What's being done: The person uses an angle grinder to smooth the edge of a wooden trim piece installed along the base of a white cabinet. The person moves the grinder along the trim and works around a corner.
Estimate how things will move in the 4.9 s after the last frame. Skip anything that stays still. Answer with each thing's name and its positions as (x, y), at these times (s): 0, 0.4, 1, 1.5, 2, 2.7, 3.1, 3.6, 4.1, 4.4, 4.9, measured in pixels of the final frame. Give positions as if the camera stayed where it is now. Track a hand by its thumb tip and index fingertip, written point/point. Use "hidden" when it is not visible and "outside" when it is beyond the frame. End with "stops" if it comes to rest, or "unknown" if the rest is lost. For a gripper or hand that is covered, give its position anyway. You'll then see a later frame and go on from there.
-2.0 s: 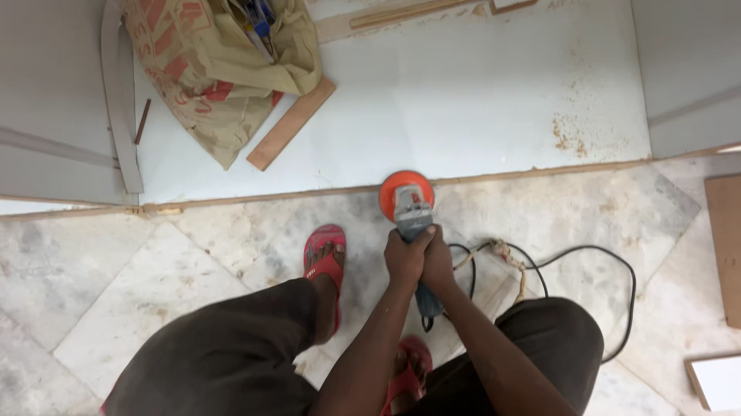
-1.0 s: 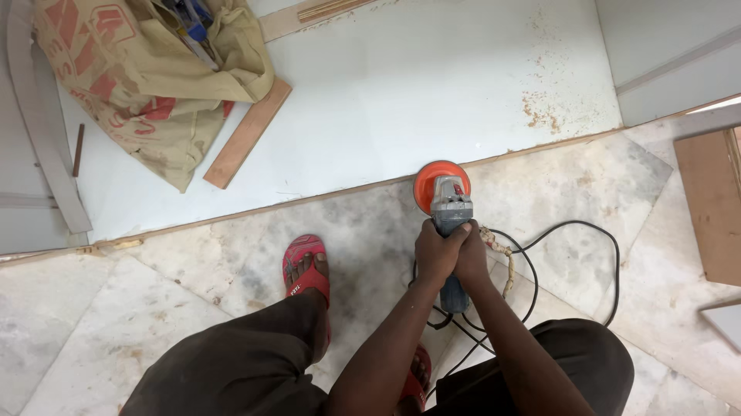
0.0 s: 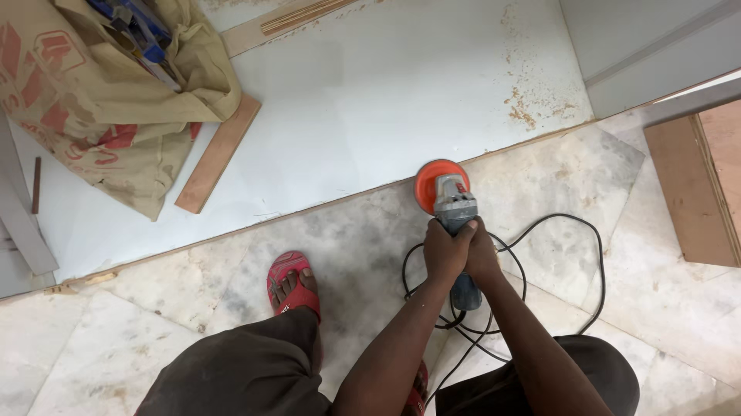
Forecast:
angle grinder with orange disc: (456, 217) (449, 218) (455, 219) (416, 235) (428, 232) (581, 193) (568, 182) (563, 181) (562, 180) (574, 167) (571, 166)
black power cord: (509, 254) (509, 254) (509, 254) (509, 254) (509, 254) (488, 267) (535, 317) (598, 314) stops
left hand: (475, 222)/(447, 226) (466, 226)/(439, 227) (472, 228)/(446, 230) (431, 245)/(413, 245) (443, 252)/(423, 239) (456, 234)/(433, 210) (541, 294)/(536, 288) (541, 211)/(568, 213) (572, 196)/(561, 186) (584, 178)/(568, 172) (585, 174)/(569, 171)
right hand: (451, 236)/(464, 229) (445, 233)/(454, 223) (451, 233)/(458, 228) (419, 247)/(427, 239) (421, 257)/(436, 237) (557, 226)/(586, 193) (549, 210)/(585, 185) (553, 204)/(582, 184) (549, 188)/(562, 189) (560, 174)/(568, 175) (561, 171)/(559, 172)

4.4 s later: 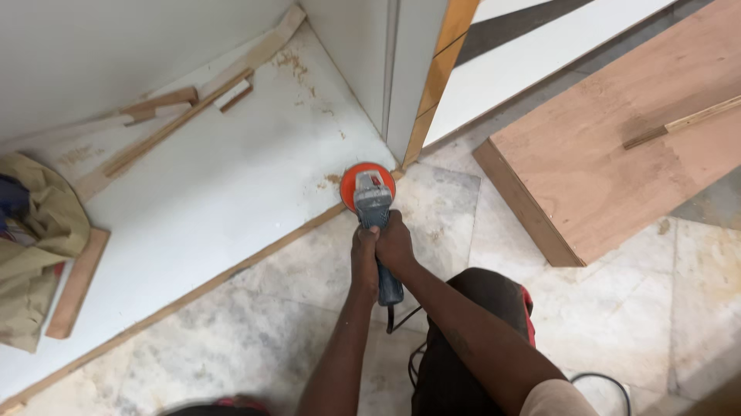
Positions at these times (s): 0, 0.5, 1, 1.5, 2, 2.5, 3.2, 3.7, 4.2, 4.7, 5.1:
angle grinder with orange disc: (374, 216) (369, 217) (365, 215) (366, 216) (360, 219) (362, 214) (371, 213) (368, 217) (368, 218) (370, 218) (361, 223)
left hand: (372, 227)/(376, 221) (369, 224)/(372, 220) (367, 226)/(360, 217) (369, 226)/(362, 218) (363, 230)/(355, 222) (365, 225)/(356, 216) (376, 223)/(366, 215) (372, 227)/(361, 220) (370, 231)/(365, 223) (373, 229)/(366, 220) (365, 234)/(357, 227)
right hand: (362, 227)/(384, 221) (360, 226)/(374, 221) (353, 229)/(370, 222) (354, 229)/(370, 221) (350, 234)/(367, 225) (351, 229)/(368, 220) (360, 227)/(373, 218) (358, 232)/(368, 223) (356, 234)/(371, 224) (359, 235)/(374, 224) (352, 240)/(368, 228)

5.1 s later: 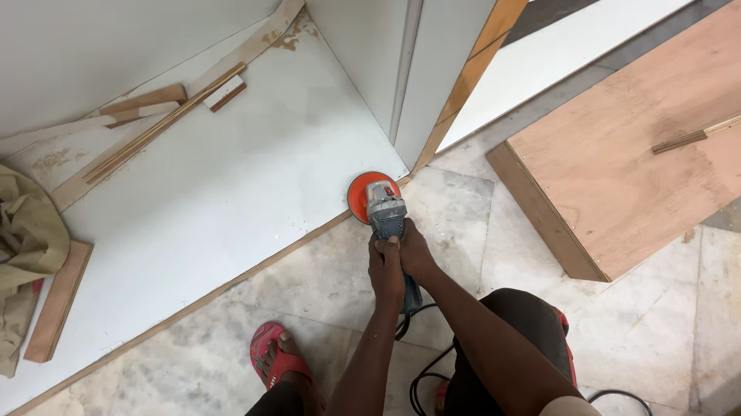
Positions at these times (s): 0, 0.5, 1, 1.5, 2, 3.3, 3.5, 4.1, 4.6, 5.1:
angle grinder with orange disc: (388, 226) (399, 219) (401, 222) (384, 233) (395, 235) (398, 238) (376, 250) (391, 235) (387, 239) (358, 255)
left hand: (392, 239)/(383, 230) (404, 231)/(393, 223) (407, 234)/(395, 226) (387, 246)/(382, 233) (396, 249)/(394, 236) (401, 255)/(394, 243) (377, 267)/(379, 255) (395, 251)/(390, 239) (390, 253)/(385, 242) (362, 270)/(359, 259)
right hand: (377, 243)/(393, 232) (386, 235)/(399, 225) (388, 237)/(401, 228) (374, 250)/(390, 235) (385, 251)/(404, 237) (388, 256)/(407, 242) (371, 268)/(388, 249) (382, 253)/(397, 239) (376, 256)/(391, 241) (351, 275)/(369, 258)

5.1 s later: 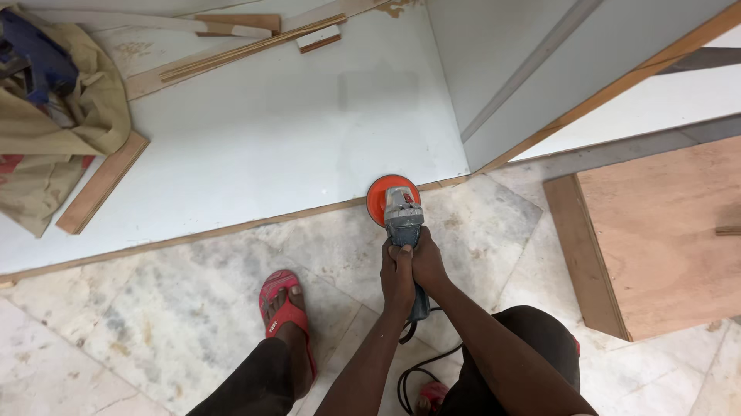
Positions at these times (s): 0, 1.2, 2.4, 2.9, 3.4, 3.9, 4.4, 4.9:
angle grinder with orange disc: (404, 232) (360, 252) (275, 263) (274, 263) (296, 262) (324, 253) (357, 245) (395, 236)
left hand: (407, 247)/(402, 236) (357, 273)/(361, 258) (273, 284)/(282, 272) (270, 284)/(282, 272) (292, 280)/(303, 267) (320, 271)/(326, 258) (353, 261)/(356, 250) (392, 251)/(396, 246)
right hand: (391, 248)/(409, 239) (351, 273)/(372, 257) (268, 283)/(288, 263) (266, 284)/(290, 265) (287, 279)/(311, 262) (313, 270)/(338, 255) (342, 260)/(369, 248) (380, 249)/(404, 244)

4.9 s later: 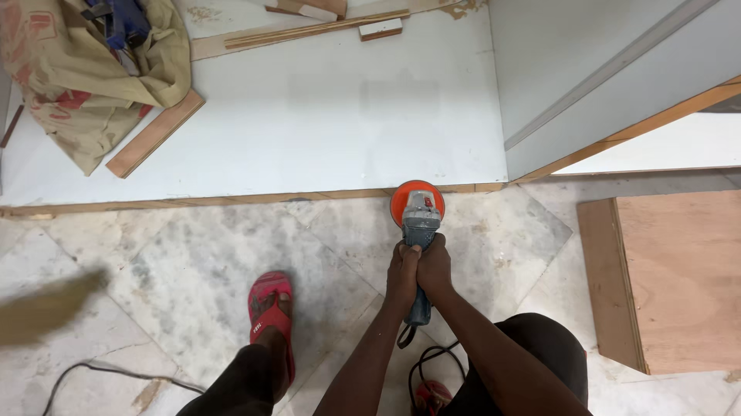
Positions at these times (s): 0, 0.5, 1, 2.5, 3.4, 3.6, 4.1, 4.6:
angle grinder with orange disc: (419, 235) (451, 232) (477, 236) (460, 230) (469, 232) (468, 232) (482, 234) (458, 234)
left hand: (416, 248)/(418, 244) (448, 244)/(446, 239) (475, 249)/(469, 242) (458, 244)/(451, 231) (469, 244)/(459, 235) (467, 245)/(457, 233) (481, 248)/(474, 236) (455, 247)/(450, 236)
right hand: (402, 246)/(426, 245) (433, 243)/(453, 241) (457, 243)/(475, 246) (443, 238)/(460, 236) (452, 240)/(465, 239) (450, 240)/(465, 238) (464, 240)/(480, 243) (439, 242)/(457, 242)

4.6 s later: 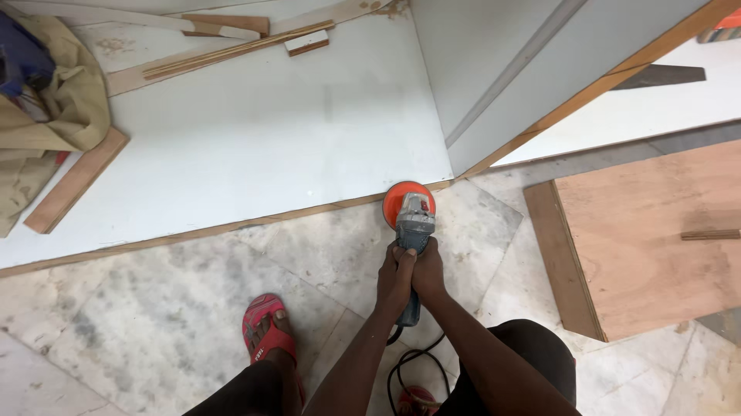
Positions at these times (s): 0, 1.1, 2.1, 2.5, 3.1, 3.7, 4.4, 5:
angle grinder with orange disc: (413, 237) (496, 275) (501, 279) (516, 281) (534, 282) (556, 279) stops
left hand: (411, 252)/(406, 240) (505, 297)/(473, 261) (471, 307)/(471, 258) (476, 310)/(480, 263) (485, 316)/(499, 263) (504, 322)/(521, 262) stops
right hand: (396, 248)/(415, 245) (490, 262)/(483, 265) (503, 272)/(498, 272) (518, 271)/(513, 273) (528, 269)/(522, 270) (547, 267)/(538, 271) stops

